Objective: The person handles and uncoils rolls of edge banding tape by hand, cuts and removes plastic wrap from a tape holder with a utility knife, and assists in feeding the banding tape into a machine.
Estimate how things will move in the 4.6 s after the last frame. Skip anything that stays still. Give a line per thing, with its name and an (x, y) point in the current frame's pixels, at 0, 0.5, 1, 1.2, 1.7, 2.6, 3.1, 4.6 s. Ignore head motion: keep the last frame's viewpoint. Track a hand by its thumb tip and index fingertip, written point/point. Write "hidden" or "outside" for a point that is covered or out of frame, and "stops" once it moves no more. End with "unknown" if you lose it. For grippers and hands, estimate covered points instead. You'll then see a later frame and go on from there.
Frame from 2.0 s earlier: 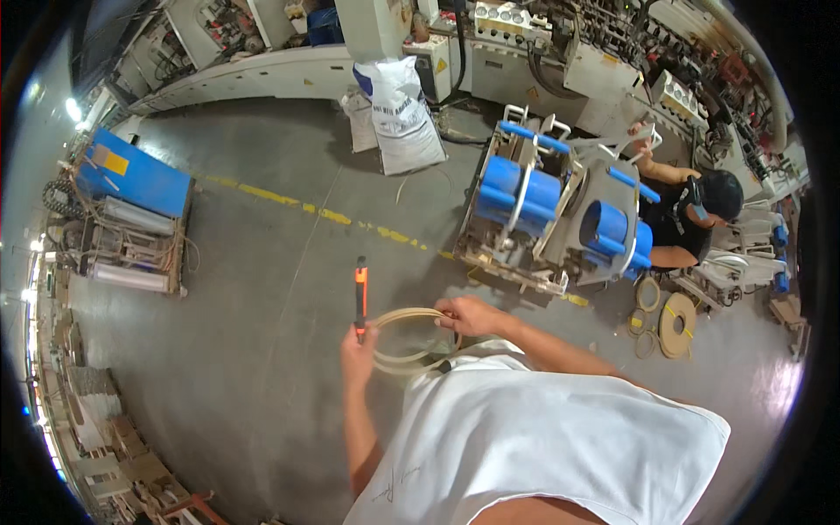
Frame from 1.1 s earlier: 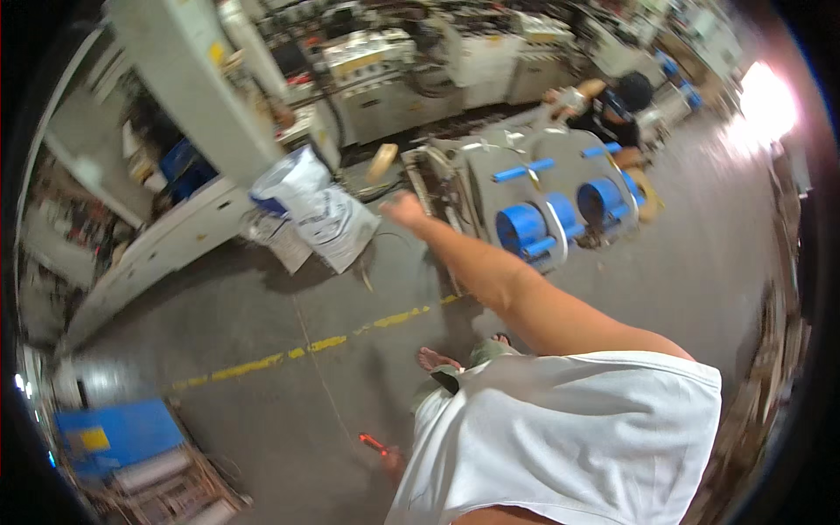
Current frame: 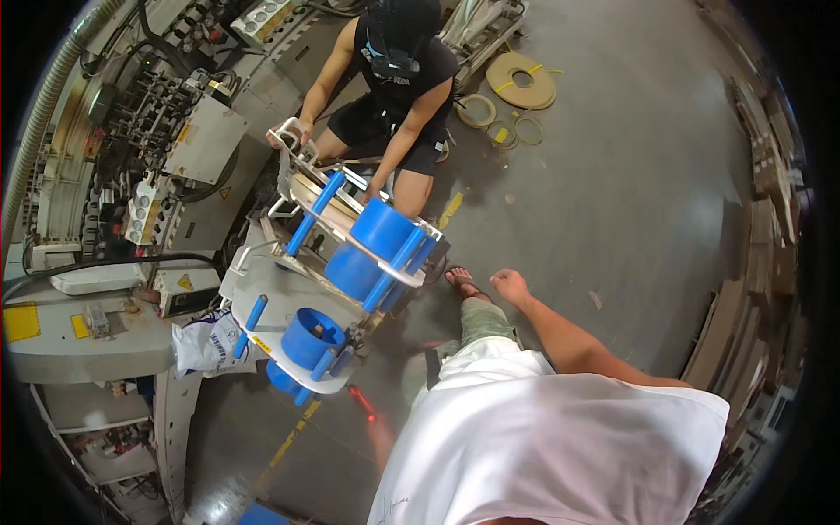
orange and black utility knife: (364, 403) (384, 395) (429, 387) (439, 371) (471, 386) (448, 501) (229, 201) (346, 231)
left hand: (381, 415)/(380, 416) (401, 409)/(403, 414) (451, 397)/(462, 400) (463, 381)/(470, 385) (498, 393)/(505, 396) (462, 461)/(467, 476) (243, 205)/(253, 210) (361, 233)/(370, 236)
right hand: (494, 279)/(497, 279) (489, 244)/(490, 243) (439, 193)/(440, 192) (431, 185)/(431, 184) (374, 199)/(369, 198) (362, 213)/(361, 211) (374, 207)/(376, 207) (415, 205)/(419, 204)

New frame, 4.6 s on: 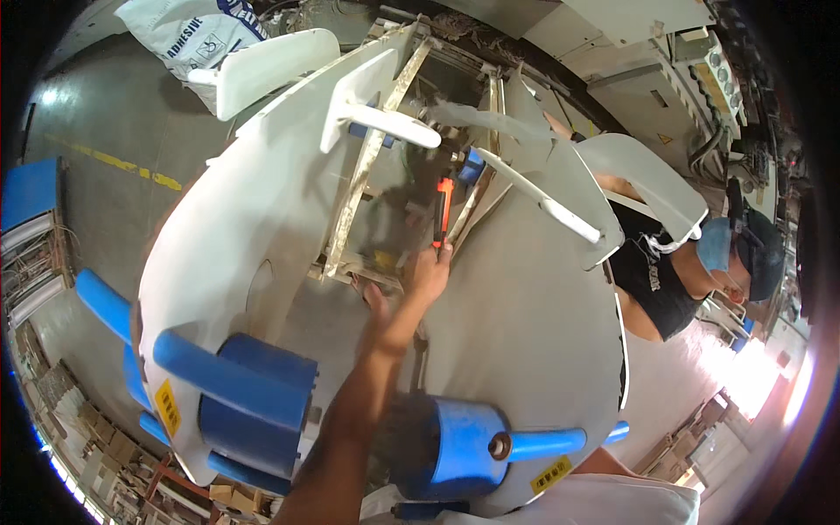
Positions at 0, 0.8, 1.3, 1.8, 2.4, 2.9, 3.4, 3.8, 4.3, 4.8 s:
orange and black utility knife: (442, 214) (422, 253) (401, 292) (317, 417) (233, 446) (91, 324) hidden hidden outside (343, 51)
strip of clear plastic wrap: (492, 121) hidden hidden hidden (520, 129) (537, 98) (502, 55) (377, 53) (240, 205) (365, 217)
left hand: (448, 247)/(442, 253) (420, 281)/(422, 279) (387, 354)/(397, 351) (330, 452)/(332, 439) (243, 465)/(250, 464) (107, 354)/(109, 358) outside unknown
right hand: (508, 338)/(507, 336) (477, 255)/(475, 255) (475, 265)/(474, 249) (640, 274)/(638, 266) (583, 200)/(587, 151) (580, 96)/(591, 71) unknown

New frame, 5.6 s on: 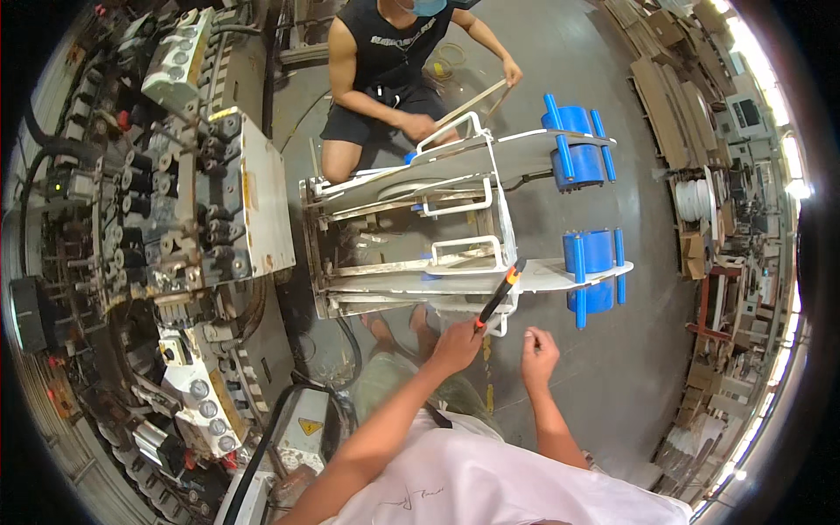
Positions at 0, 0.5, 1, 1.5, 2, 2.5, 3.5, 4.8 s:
orange and black utility knife: (499, 294) (443, 305) (386, 242) (388, 201) (511, 257) (513, 244) (484, 244) (502, 231)
strip of clear plastic wrap: (507, 236) (504, 266) (514, 267) (480, 312) (531, 203) (488, 189) (477, 259) (481, 296)
left hand: (482, 326)/(478, 330) (440, 344)/(429, 366) (399, 280)/(416, 288) (394, 234)/(403, 240) (512, 292)/(512, 282) (504, 283)/(500, 285) (491, 288)/(494, 283) (504, 268)/(505, 276)
right hand: (526, 338)/(527, 331) (524, 274)/(530, 262) (500, 293)/(502, 272) (502, 306)/(510, 300) (540, 178)/(535, 182) (516, 256)/(522, 252) (492, 303)/(500, 307) (527, 341)/(523, 347)

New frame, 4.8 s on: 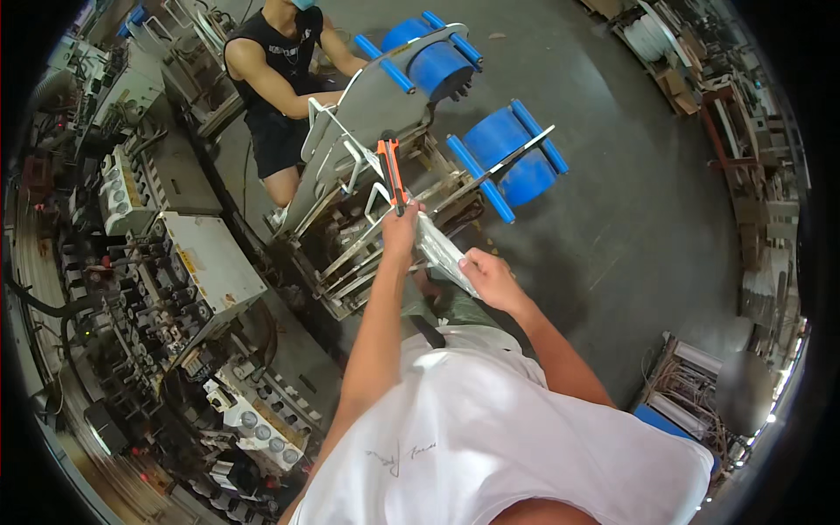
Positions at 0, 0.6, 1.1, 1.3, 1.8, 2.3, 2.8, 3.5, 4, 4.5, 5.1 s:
orange and black utility knife: (392, 173) (392, 174) (391, 174) (391, 174) (393, 173) (425, 206) (519, 163) (538, 180) (542, 186) (517, 202) (448, 251)
strip of clear plastic wrap: (430, 236) (431, 238) (417, 228) (420, 234) (419, 226) (399, 194) (406, 184) (406, 184) (406, 184) (406, 184) (410, 195)
left hand: (414, 203)/(422, 210) (413, 200)/(420, 208) (415, 203)/(422, 213) (414, 201)/(421, 211) (412, 198)/(419, 213) (434, 256)/(424, 259) (312, 121)/(304, 103) (317, 107)/(319, 102) (311, 129)/(311, 125) (349, 180)/(348, 178) (400, 217)/(398, 209)
right hand: (461, 261)/(467, 268) (490, 303)/(498, 319) (431, 245)/(436, 242) (436, 250)/(445, 261) (449, 266)/(455, 269) (422, 240)/(414, 234) (515, 175)/(522, 180) (528, 184)/(536, 176) (529, 192)/(536, 184) (509, 196)/(513, 202) (441, 258)/(454, 262)

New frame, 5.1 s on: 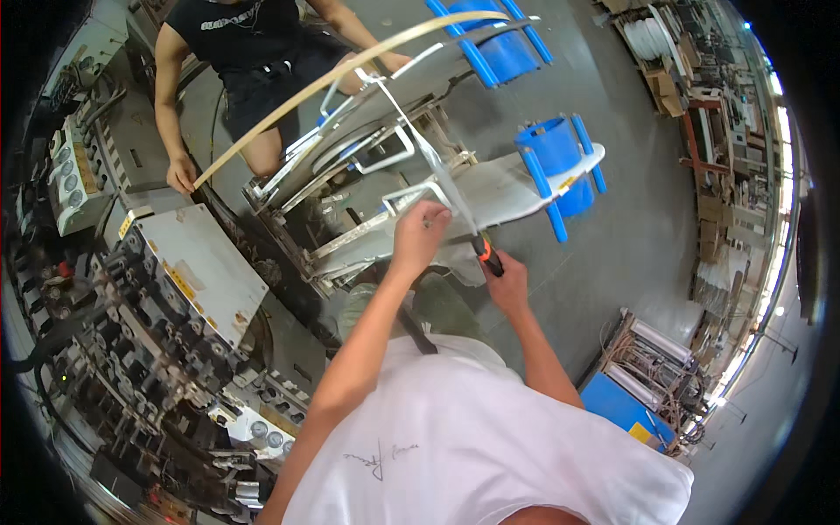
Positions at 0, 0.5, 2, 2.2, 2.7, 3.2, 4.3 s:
orange and black utility knife: (488, 255) (492, 254) (503, 281) (507, 282) (453, 255) (501, 278) (486, 263)
strip of clear plastic wrap: (449, 190) (455, 222) (450, 218) (453, 225) (426, 207) (453, 227) (438, 224)
left hand: (448, 220)/(443, 209) (464, 246)/(458, 240) (460, 258)/(452, 260) (493, 258)/(493, 260) (461, 256)/(466, 250) (464, 281)/(453, 286) (452, 270)/(444, 262)
right hand: (482, 263)/(492, 266) (486, 267)/(485, 261) (500, 287)/(506, 282) (503, 292)/(507, 285) (445, 265)/(445, 265) (492, 279)/(488, 273) (497, 269)/(498, 257)

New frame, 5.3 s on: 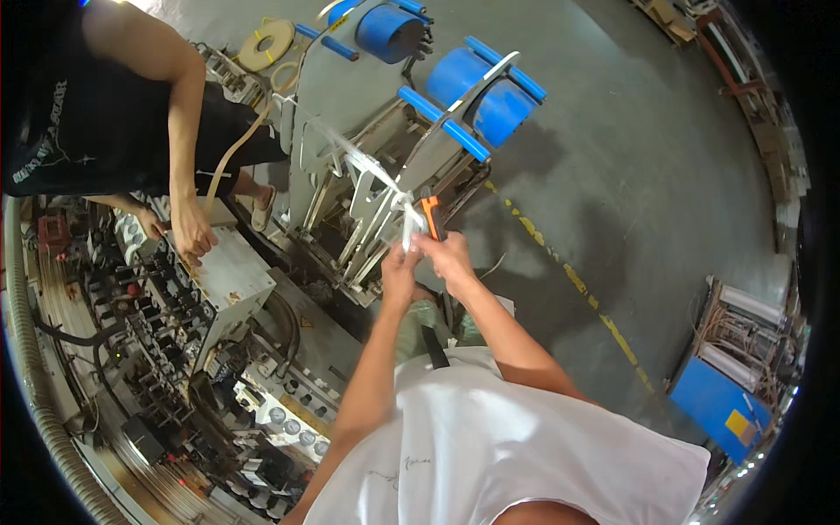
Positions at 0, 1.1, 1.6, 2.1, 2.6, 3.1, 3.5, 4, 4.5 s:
orange and black utility knife: (432, 218) (455, 240) (464, 284) (436, 248) (470, 272) (423, 204) (422, 202) (449, 228) (438, 225)
left hand: (415, 246)/(420, 241) (395, 230)/(397, 231) (430, 253)/(433, 265) (442, 289)/(442, 294) (422, 255)/(419, 244) (398, 247)/(390, 231) (408, 245)/(405, 227) (416, 243)/(410, 236) (413, 248)/(411, 233)
right hand: (417, 240)/(422, 247) (439, 253)/(438, 252) (456, 304)/(459, 308) (430, 266)/(434, 270) (465, 290)/(467, 280) (412, 221)/(415, 224) (417, 222)/(418, 219) (432, 247)/(434, 243) (418, 246)/(425, 246)

